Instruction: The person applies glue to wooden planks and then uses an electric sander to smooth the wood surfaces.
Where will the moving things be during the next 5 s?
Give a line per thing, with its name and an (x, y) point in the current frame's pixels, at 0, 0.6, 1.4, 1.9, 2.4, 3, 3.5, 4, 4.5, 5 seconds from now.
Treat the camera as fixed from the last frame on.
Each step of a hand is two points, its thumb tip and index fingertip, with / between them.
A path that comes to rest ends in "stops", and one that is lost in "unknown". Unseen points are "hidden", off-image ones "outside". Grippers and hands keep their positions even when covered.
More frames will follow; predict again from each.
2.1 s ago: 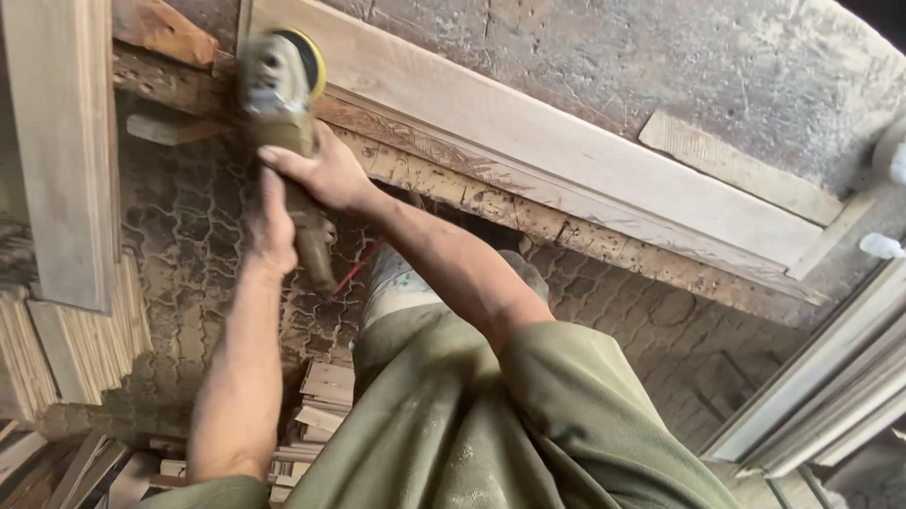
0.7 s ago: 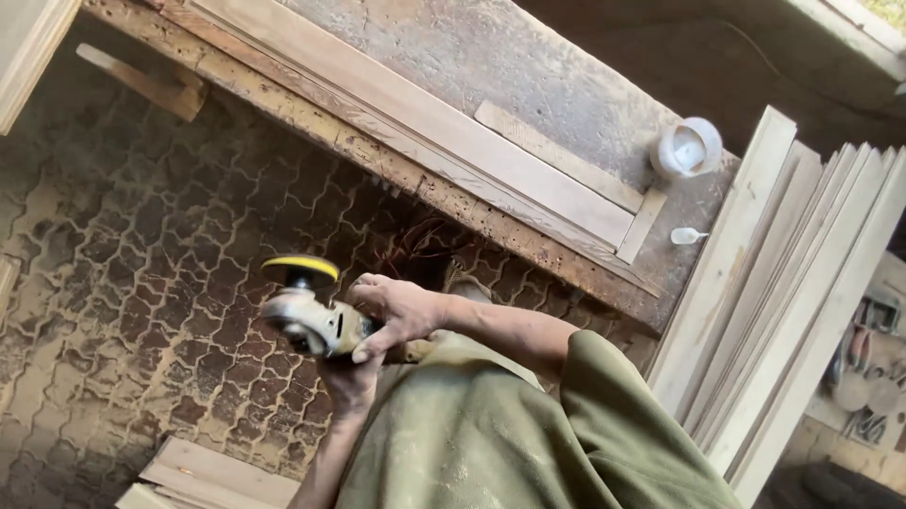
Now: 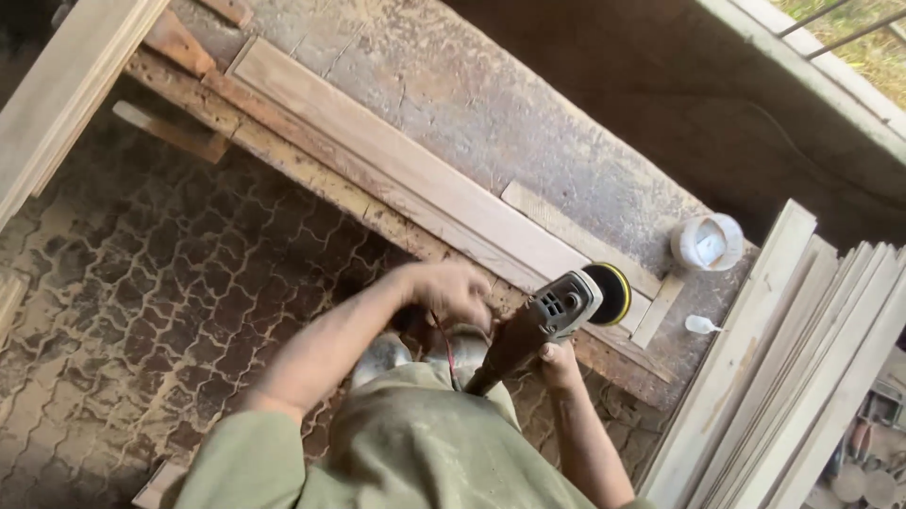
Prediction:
electric sander with yellow-rimmed disc: (538, 322) (519, 308) (433, 245) (411, 254) (427, 263) (417, 295) (380, 340) (361, 410) (348, 460) (346, 470)
plain pale wooden plank: (439, 184) (424, 160) (150, 61) outside hidden hidden hidden hidden hidden hidden
pale wooden plank with brown streak: (729, 353) (729, 353) (729, 353) (729, 353) (729, 353) (729, 353) (651, 365) (684, 377) (610, 333) (474, 248)
left hand: (479, 331)/(478, 309) (433, 185)/(425, 165) (154, 79)/(145, 90) (194, 33)/outside unknown
right hand: (526, 352)/(518, 331) (525, 311)/(508, 290) (432, 242)/(430, 235) (408, 252)/(422, 245) (413, 255)/(426, 255) (443, 315)/(439, 294) (592, 422)/(637, 433) (625, 441)/(662, 443) (601, 434)/(642, 414) (537, 348)/(547, 307)

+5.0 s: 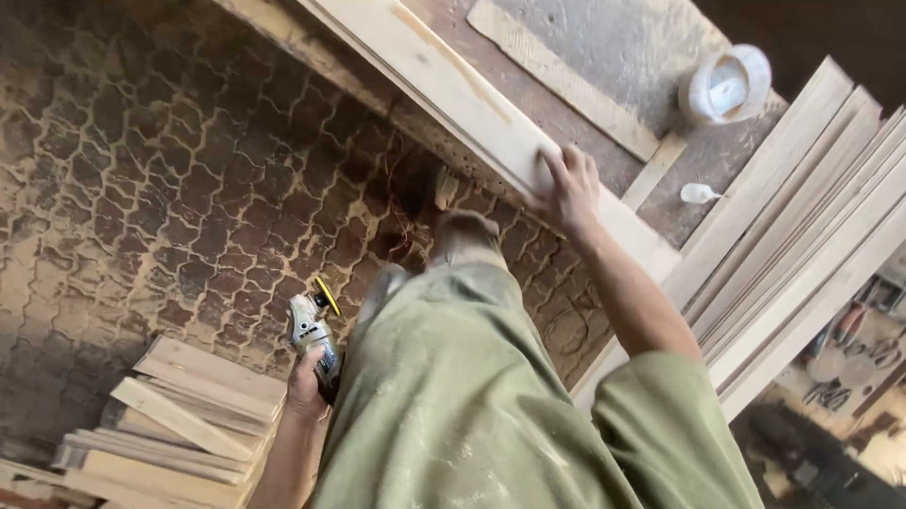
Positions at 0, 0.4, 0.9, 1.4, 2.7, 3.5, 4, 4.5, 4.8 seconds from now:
electric sander with yellow-rimmed disc: (316, 344) (318, 339) (281, 290) (311, 209) (379, 35) (468, 97) (425, 83) stops
pale wooden plank with brown streak: (446, 78) (412, 86) (380, 84) (356, 62) stops
small white glue bottle: (697, 194) (697, 194) (697, 194) (697, 194) (697, 194) (697, 194) (708, 158) (688, 134) (578, 105)
round white plastic tub of sawdust: (726, 86) (726, 86) (726, 86) (726, 86) (726, 86) (726, 86) (726, 86) (726, 86) (720, 129)
left hand: (320, 353)/(329, 342) (320, 351)/(323, 337) (294, 303)/(293, 302) (332, 239)/(299, 210) (370, 167)/(368, 185) (269, 159)/(254, 166) (399, 248)/(388, 214) (550, 205)/(547, 183) (508, 204)/(500, 190)
right hand: (526, 206)/(539, 153) (481, 159)/(496, 127) (479, 154)/(489, 123) (524, 194)/(534, 193) (383, 56)/(403, 65) (447, 119)/(487, 115) (627, 173)/(657, 185) (545, 206)/(551, 192) (667, 173)/(686, 169)

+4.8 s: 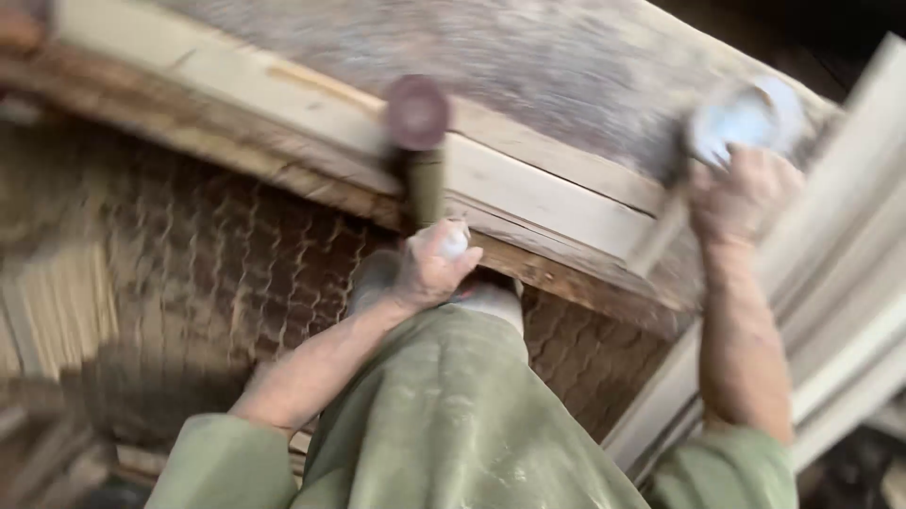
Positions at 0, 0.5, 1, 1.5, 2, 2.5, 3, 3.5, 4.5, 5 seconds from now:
small white glue bottle: (453, 243) (252, 220) (178, 131) (207, 122) (203, 103) (206, 101) (198, 110) (167, 115) (147, 66) (86, 44)
round white plastic tub of sawdust: (745, 124) outside outside outside outside outside outside stops
folded blue sandpaper: (742, 127) outside outside outside outside outside outside outside outside (209, 37)
left hand: (473, 253)/(464, 237) (258, 212)/(256, 222) (170, 121)/(161, 129) (189, 101)/(179, 111) (178, 78)/(167, 102) (175, 77)/(168, 102) (162, 77)/(179, 106) (162, 109)/(153, 125) (156, 65)/(156, 79) (101, 48)/(99, 46)
right hand: (696, 159)/(718, 154) outside/(518, 8) outside outside outside outside outside (224, 0)/outside outside (256, 62)/(243, 33)

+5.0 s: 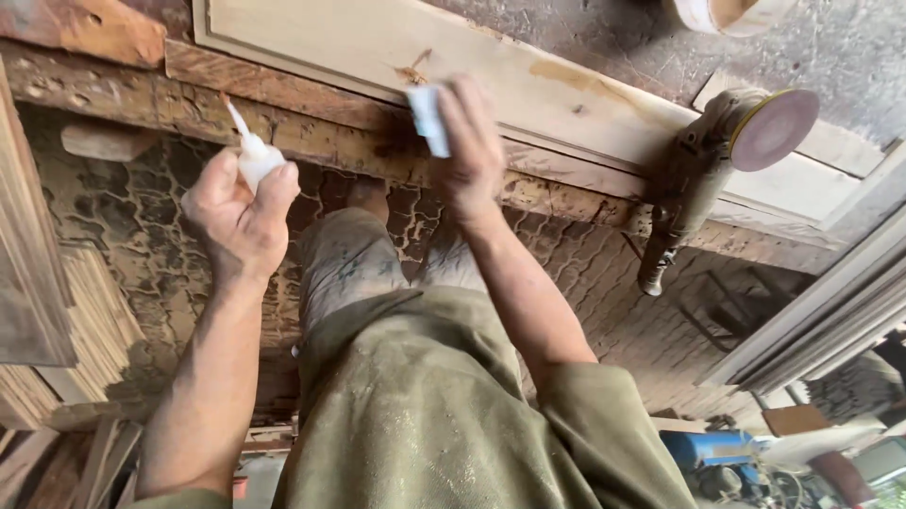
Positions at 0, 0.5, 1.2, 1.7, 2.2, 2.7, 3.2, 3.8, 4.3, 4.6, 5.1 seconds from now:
small white glue bottle: (259, 160) (286, 148) (321, 132) (343, 132) (253, 178) (352, 196) (540, 192) (585, 203) (627, 186) (596, 179) (639, 187)
folded blue sandpaper: (432, 119) (382, 83) (529, 103) (535, 109) (312, 79) (587, 158) (648, 182) (651, 196) (650, 197) (648, 194) (652, 184)
right hand: (438, 111)/(444, 86) (398, 106)/(388, 60) (488, 108)/(511, 86) (519, 120)/(519, 89) (352, 112)/(311, 46) (556, 165)/(574, 132) (599, 186)/(629, 165) (608, 205)/(631, 179) (608, 207)/(632, 180) (608, 205)/(631, 177) (602, 206)/(622, 179)

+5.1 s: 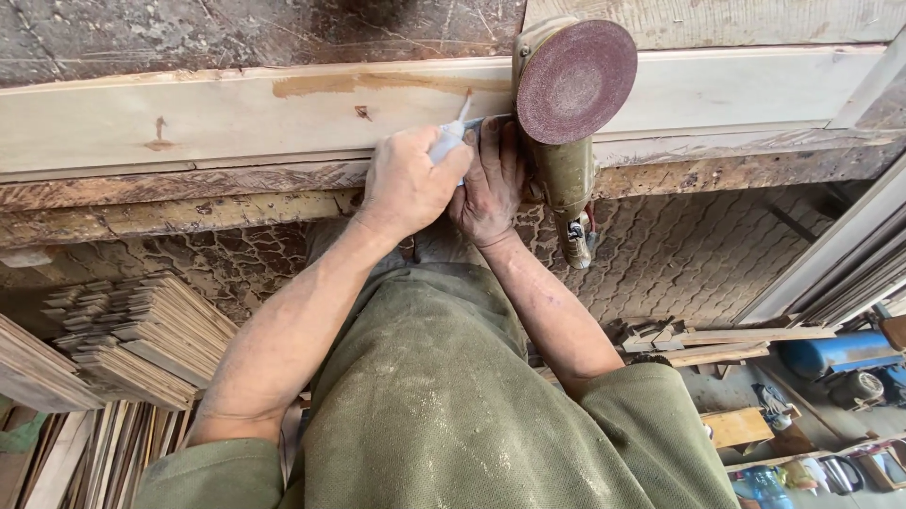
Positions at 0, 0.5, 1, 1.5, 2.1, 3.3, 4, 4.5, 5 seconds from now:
electric sander with yellow-rimmed disc: (563, 148) (563, 148) (563, 148) (563, 148) (563, 148) (563, 148) (563, 148) (563, 148) (500, 205)
small white glue bottle: (447, 139) (219, 148) (225, 221) (431, 296) (769, 258) (730, 224) (731, 252) (871, 220) outside
folded blue sandpaper: (474, 130) (428, 143) (357, 291) (560, 363) (853, 217) (875, 147) outside stops
left hand: (468, 151)/(449, 170) (241, 160)/(234, 157) (237, 200)/(222, 216) (430, 267)/(418, 263) (704, 240)/(674, 245) (685, 216)/(662, 213) (678, 238)/(673, 229) (522, 257)/(490, 240) (546, 253)/(524, 201)
right hand: (459, 171)/(463, 131) (429, 160)/(428, 124) (360, 252)/(341, 226) (533, 318)/(534, 296) (760, 203)/(802, 180) (795, 143)/(840, 109) (664, 240)/(673, 211) (811, 197)/(871, 197) (642, 297)/(650, 263)

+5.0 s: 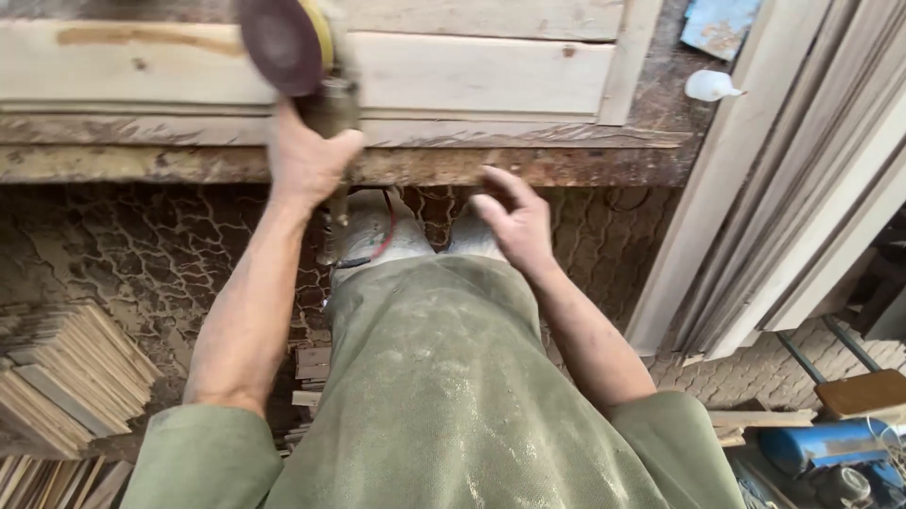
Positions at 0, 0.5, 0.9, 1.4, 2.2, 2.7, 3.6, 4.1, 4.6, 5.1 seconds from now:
electric sander with yellow-rimmed disc: (323, 106) (402, 210) (366, 235) (233, 263) (312, 225) (233, 177) (285, 59) (555, 108) (598, 115) (644, 108)
left hand: (357, 140)/(323, 78) (425, 233)/(413, 207) (380, 278)/(368, 228) (331, 321)/(321, 299) (358, 257)/(306, 228) (303, 229)/(251, 182) (293, 122)/(252, 97) (471, 154)/(425, 100) (466, 145)/(432, 101) (502, 139)/(457, 84)
right hand: (481, 204)/(485, 168) (434, 215)/(425, 177) (396, 248)/(386, 146) (250, 257)/(250, 224) (354, 242)/(349, 214) outside outside unknown

